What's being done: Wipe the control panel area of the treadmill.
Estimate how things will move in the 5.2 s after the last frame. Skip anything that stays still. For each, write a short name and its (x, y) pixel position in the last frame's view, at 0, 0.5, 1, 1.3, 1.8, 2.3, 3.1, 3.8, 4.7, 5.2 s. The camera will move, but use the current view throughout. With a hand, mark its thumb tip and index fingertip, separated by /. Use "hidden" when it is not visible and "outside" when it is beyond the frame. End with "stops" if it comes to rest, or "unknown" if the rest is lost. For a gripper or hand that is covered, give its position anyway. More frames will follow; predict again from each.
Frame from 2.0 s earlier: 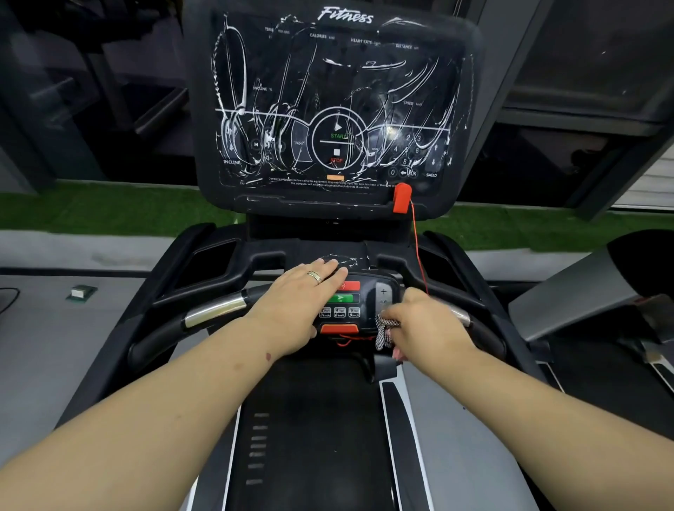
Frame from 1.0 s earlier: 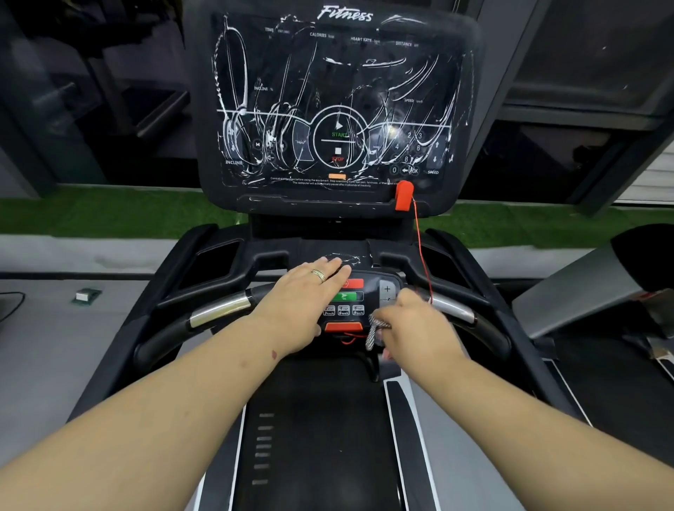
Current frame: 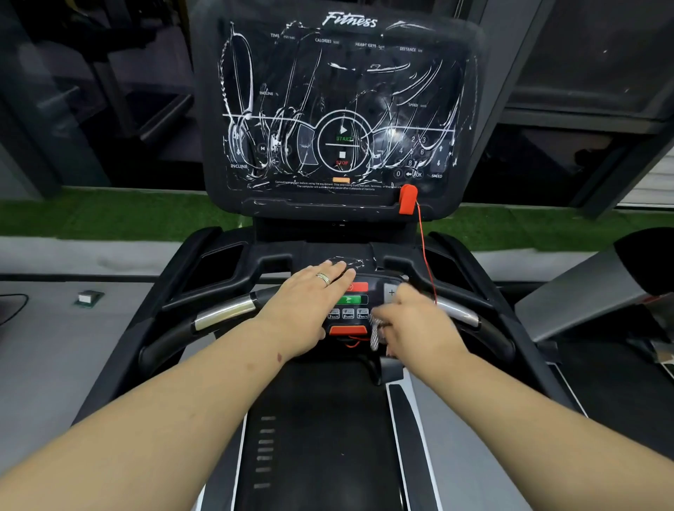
pink and black-and-white patterned cloth: (377, 334) (394, 344) (393, 347) (394, 288) (386, 329) (392, 318) (398, 312) (404, 308) (375, 327) (370, 313)
left hand: (325, 327)/(352, 261) (324, 328)/(352, 261) (325, 326)/(351, 261) (325, 326)/(352, 261) (326, 326)/(352, 260) (325, 327)/(352, 261) (325, 328)/(351, 260) (326, 326)/(351, 260) (324, 326)/(352, 261) (325, 329)/(335, 253)
right hand: (388, 326)/(373, 317) (402, 335)/(382, 328) (402, 334)/(383, 327) (414, 296)/(393, 270) (407, 344)/(384, 316) (414, 326)/(389, 310) (399, 320)/(395, 292) (403, 319)/(399, 288) (394, 331)/(372, 315) (385, 318)/(362, 294)

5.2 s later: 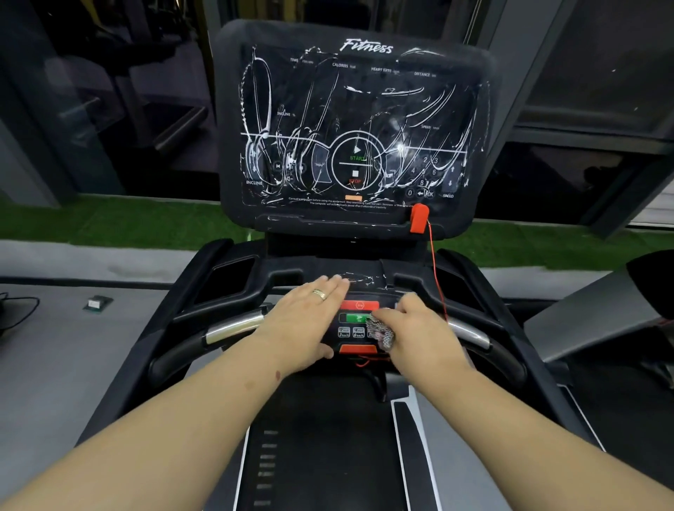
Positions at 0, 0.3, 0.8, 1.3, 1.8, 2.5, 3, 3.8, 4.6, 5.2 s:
pink and black-and-white patterned cloth: (380, 333) (389, 313) (343, 318) (313, 337) (318, 335) (366, 293) (343, 288) (329, 280) (326, 281) (356, 277)
left hand: (335, 347)/(347, 272) (306, 349)/(304, 270) (292, 337)/(290, 278) (274, 341)/(292, 284) (275, 339)/(292, 284) (280, 289)/(273, 260) stops
right hand: (395, 339)/(373, 314) (393, 322)/(385, 294) (356, 323)/(335, 299) (325, 342)/(305, 331) (328, 334)/(304, 320) (365, 297)/(354, 287) (348, 286)/(327, 284) (333, 276)/(318, 278) (336, 276)/(307, 285) (366, 270)/(339, 283)

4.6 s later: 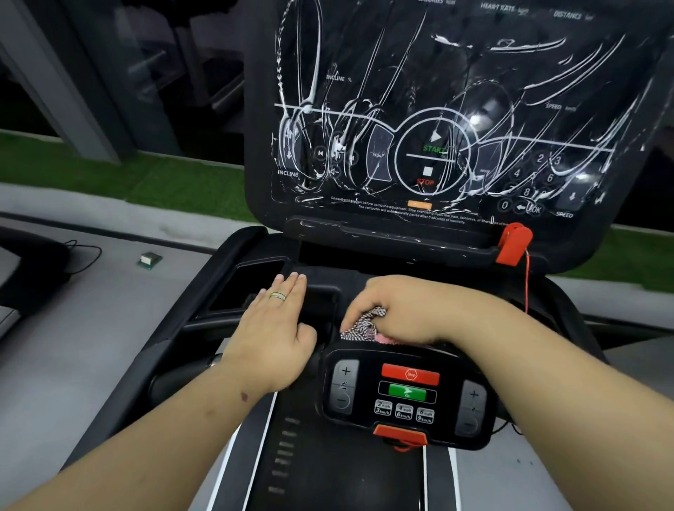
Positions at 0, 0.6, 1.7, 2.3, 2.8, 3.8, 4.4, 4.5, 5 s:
pink and black-and-white patterned cloth: (366, 329) (410, 330) (387, 306) (372, 320) (374, 321) (350, 320) (378, 321) (353, 321) (341, 321)
right hand: (382, 322)/(340, 331) (426, 319)/(385, 337) (391, 303)/(368, 304) (373, 335)/(363, 312) (376, 332)/(362, 317) (352, 329)/(329, 325) (377, 329)/(356, 331) (353, 328)/(333, 329) (336, 330)/(320, 327)

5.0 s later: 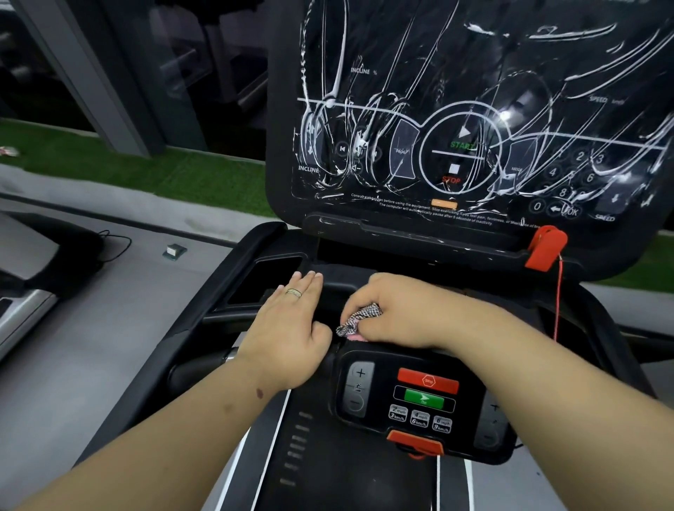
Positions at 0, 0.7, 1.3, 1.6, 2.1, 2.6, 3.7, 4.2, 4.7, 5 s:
pink and black-and-white patterned cloth: (358, 321) (392, 324) (455, 338) (440, 333) (494, 351) (454, 335) (478, 342) (449, 325) (486, 344) (453, 335)
left hand: (316, 320)/(318, 271) (315, 320)/(319, 270) (316, 319)/(320, 271) (317, 318)/(321, 269) (407, 311)/(407, 251) (402, 316)/(410, 257) stops
right hand: (352, 331)/(336, 327) (396, 329)/(372, 330) (459, 344)/(429, 341) (446, 339)/(419, 338) (500, 354)/(469, 348) (458, 340)/(433, 333) (470, 350)/(451, 338) (455, 330)/(439, 305) (470, 358)/(464, 345) (437, 344)/(435, 334)

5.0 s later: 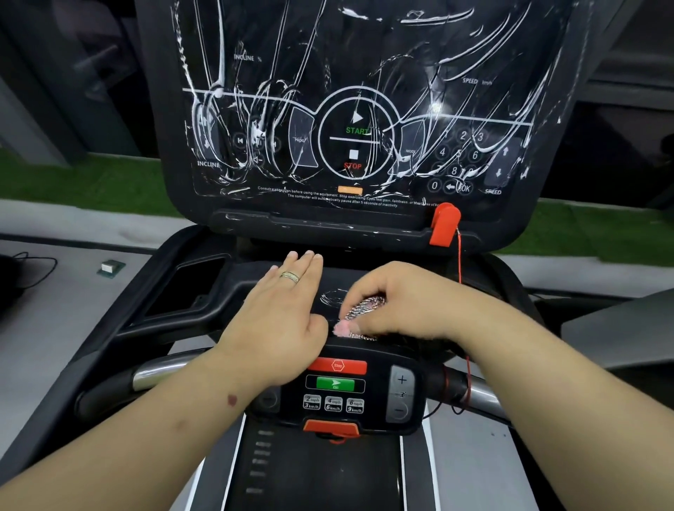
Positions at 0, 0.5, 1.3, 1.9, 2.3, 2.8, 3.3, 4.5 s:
pink and black-and-white patterned cloth: (357, 317) (363, 319) (379, 324) (387, 323) (378, 321) (333, 314) (308, 314) (325, 298)
left hand: (314, 307)/(318, 247) (311, 307)/(316, 246) (313, 306)/(317, 248) (311, 307)/(316, 246) (308, 307)/(309, 244) (266, 290)/(261, 241) (251, 300)/(252, 253) (282, 302)/(286, 264)
right hand: (341, 328)/(341, 318) (347, 332)/(345, 326) (364, 332)/(364, 327) (365, 332)/(369, 328) (357, 336)/(362, 332) (318, 327)/(322, 324) (295, 324)/(293, 318) (323, 289)/(323, 298)

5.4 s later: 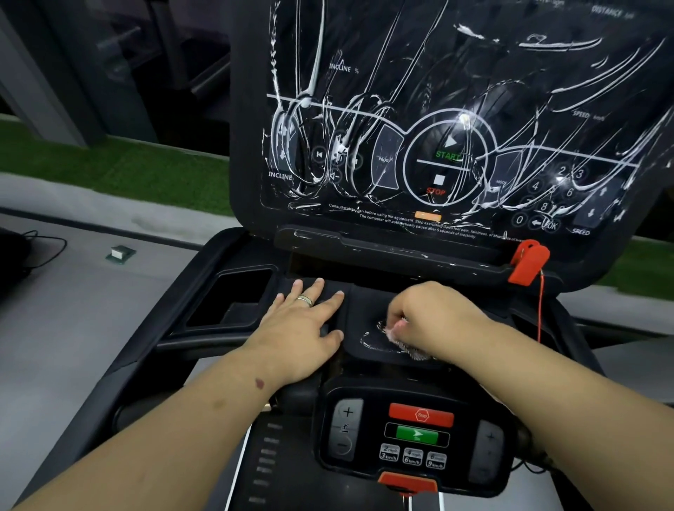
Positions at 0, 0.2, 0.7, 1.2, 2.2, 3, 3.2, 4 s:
pink and black-and-white patterned cloth: (401, 336) (376, 322) (389, 333) (381, 332) (366, 331) (372, 332) (371, 337) (376, 341)
right hand: (395, 328)/(392, 335) (378, 318)/(371, 327) (386, 324)/(382, 331) (381, 315)/(373, 320) (362, 327)/(357, 335) (366, 322)/(362, 332) (366, 340)/(362, 350) (368, 345)/(364, 352)

